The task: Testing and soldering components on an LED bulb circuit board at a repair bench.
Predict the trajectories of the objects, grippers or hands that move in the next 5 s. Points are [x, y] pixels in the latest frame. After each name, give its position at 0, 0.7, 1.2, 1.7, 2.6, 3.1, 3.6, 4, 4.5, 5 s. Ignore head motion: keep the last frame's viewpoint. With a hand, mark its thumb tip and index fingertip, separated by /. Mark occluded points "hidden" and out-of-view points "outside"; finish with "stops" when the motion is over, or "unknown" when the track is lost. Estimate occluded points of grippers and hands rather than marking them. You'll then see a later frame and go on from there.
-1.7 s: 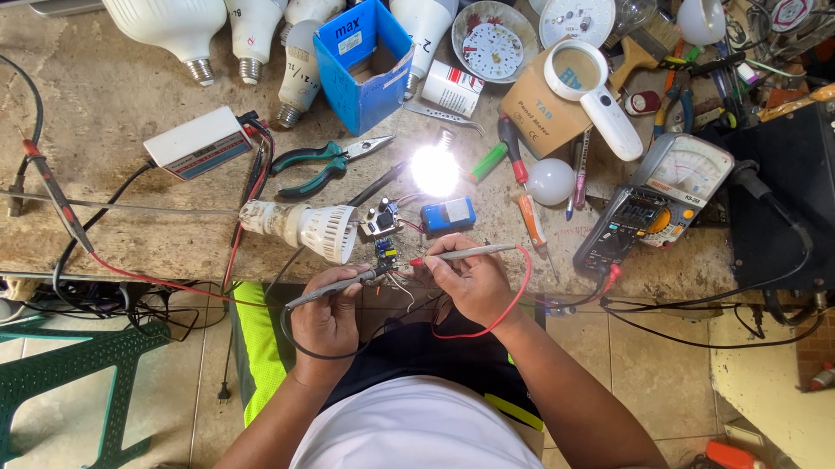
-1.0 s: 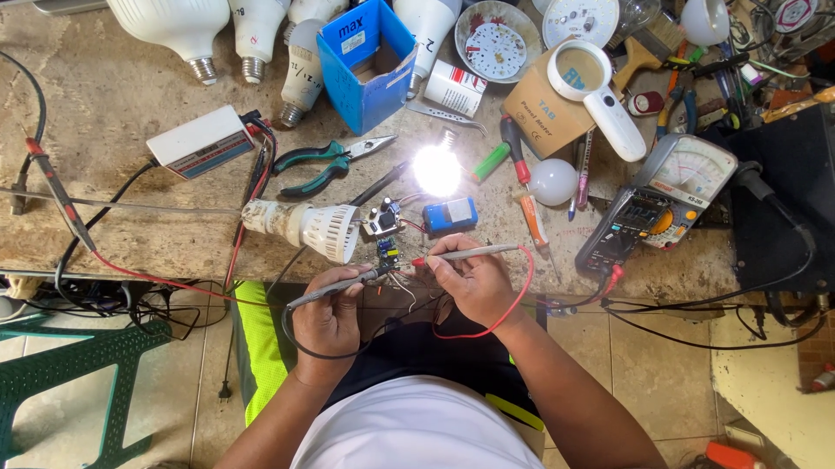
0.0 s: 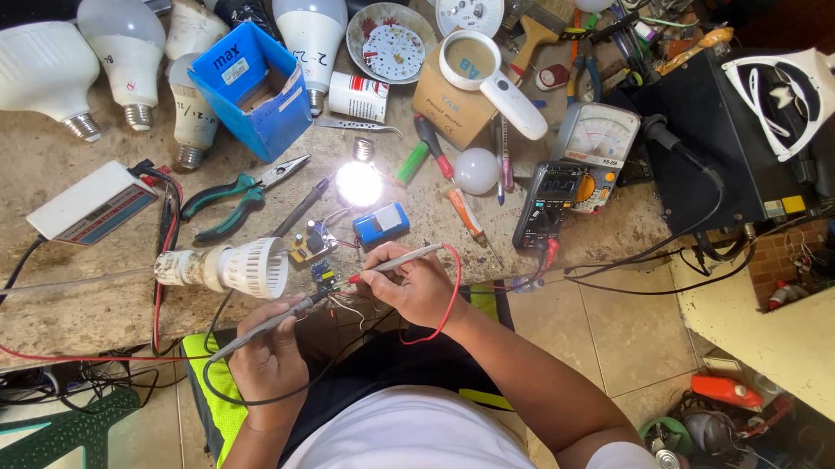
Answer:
grey multimeter probe with red tip and lead: [397, 262] [399, 261] [402, 262] [401, 261] [401, 260] [403, 259] [395, 263] [398, 262] [405, 262] [416, 271]
grey multimeter probe with black tip and lead: [262, 328] [267, 327] [262, 330] [264, 329] [262, 329] [265, 329] [262, 330] [263, 331] [261, 331] [253, 361]
left hand: [287, 317]/[283, 311] [289, 319]/[285, 310] [287, 313]/[283, 308] [285, 313]/[283, 308] [288, 315]/[286, 310] [292, 313]/[287, 308] [287, 320]/[281, 312] [289, 320]/[284, 313] [284, 323]/[280, 314] [275, 347]/[274, 336]

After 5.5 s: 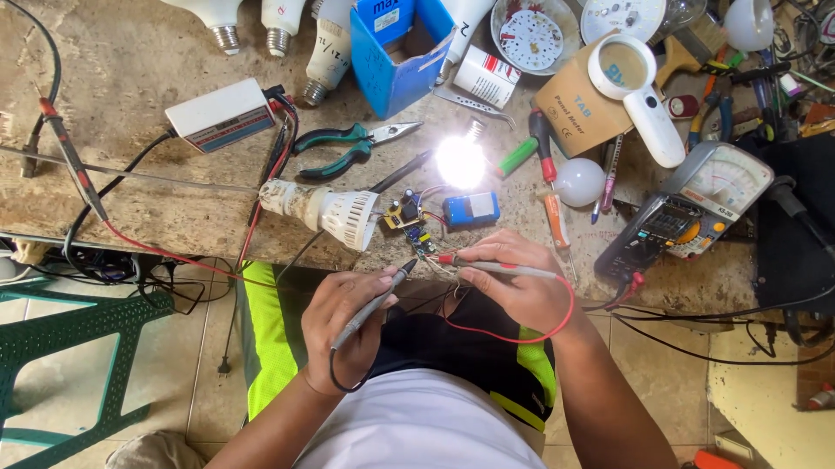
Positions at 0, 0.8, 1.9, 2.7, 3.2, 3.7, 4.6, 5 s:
grey multimeter probe with red tip and lead: [497, 267] [483, 272] [429, 369] [349, 291] [355, 287] stops
grey multimeter probe with black tip and lead: [373, 304] [357, 287] [430, 342] [521, 255] [503, 247] stops
left hand: [389, 295]/[388, 287] [379, 268]/[374, 257] [394, 361]/[401, 344] [380, 275]/[377, 267] [386, 277]/[383, 270] stops
right hand: [461, 273]/[461, 260] [452, 265]/[450, 254] [428, 378]/[411, 335] [493, 251]/[483, 235] [469, 248]/[463, 246] [467, 250]/[461, 247] stops

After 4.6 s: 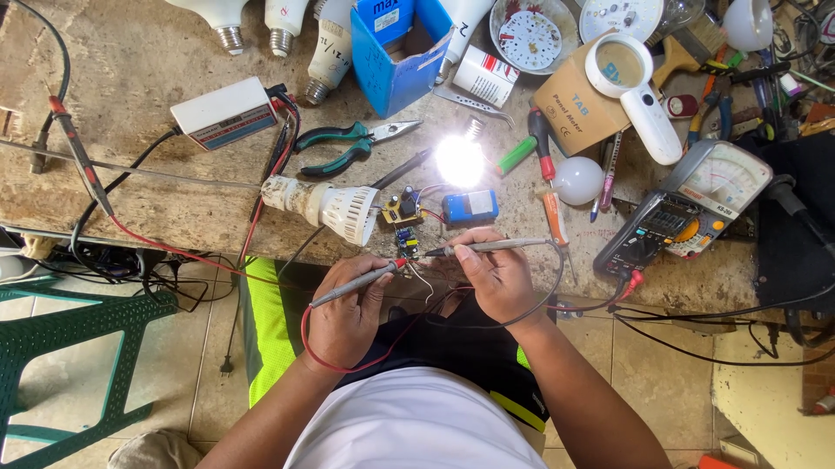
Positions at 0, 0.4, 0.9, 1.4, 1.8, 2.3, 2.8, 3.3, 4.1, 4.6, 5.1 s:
grey multimeter probe with red tip and lead: [357, 283] [357, 283] [354, 285] [356, 285] [344, 291] [281, 372] [280, 360] [289, 359] [325, 294] [316, 292] [313, 304]
grey multimeter probe with black tip and lead: [496, 245] [494, 246] [484, 247] [492, 248] [510, 248] [538, 266] [543, 260] [542, 258] [535, 256] [532, 252] [531, 251]
left hand: [389, 272]/[384, 265] [390, 272]/[385, 265] [386, 278]/[384, 266] [388, 277]/[385, 265] [377, 278]/[374, 271] [297, 353]/[292, 339] [291, 340]/[287, 332] [308, 335]/[303, 327] [358, 276]/[355, 268] [349, 275]/[348, 265] [345, 281]/[340, 267]
right hand: [462, 246]/[455, 243] [461, 244]/[454, 242] [463, 250]/[454, 245] [463, 253]/[454, 250] [477, 250]/[470, 246] [505, 260]/[498, 252] [514, 256]/[506, 252] [512, 255]/[503, 250] [499, 254]/[493, 250] [500, 252]/[492, 246] [500, 248]/[497, 245]

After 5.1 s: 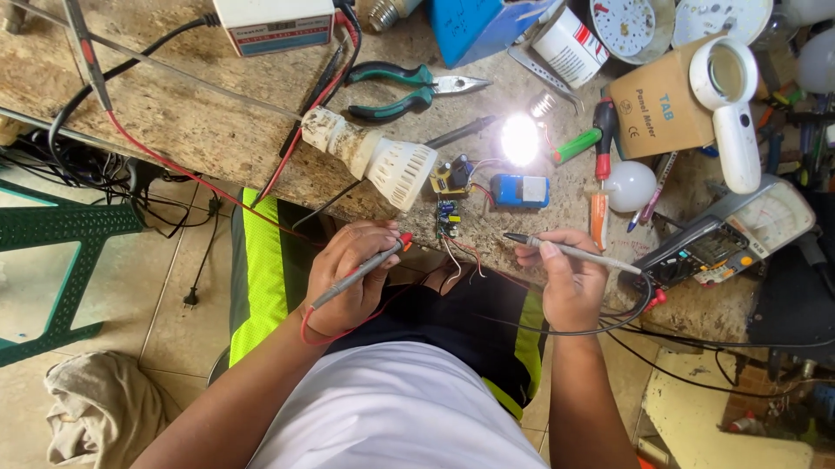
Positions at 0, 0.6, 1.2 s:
grey multimeter probe with red tip and lead: [360, 272] [371, 275] [384, 272]

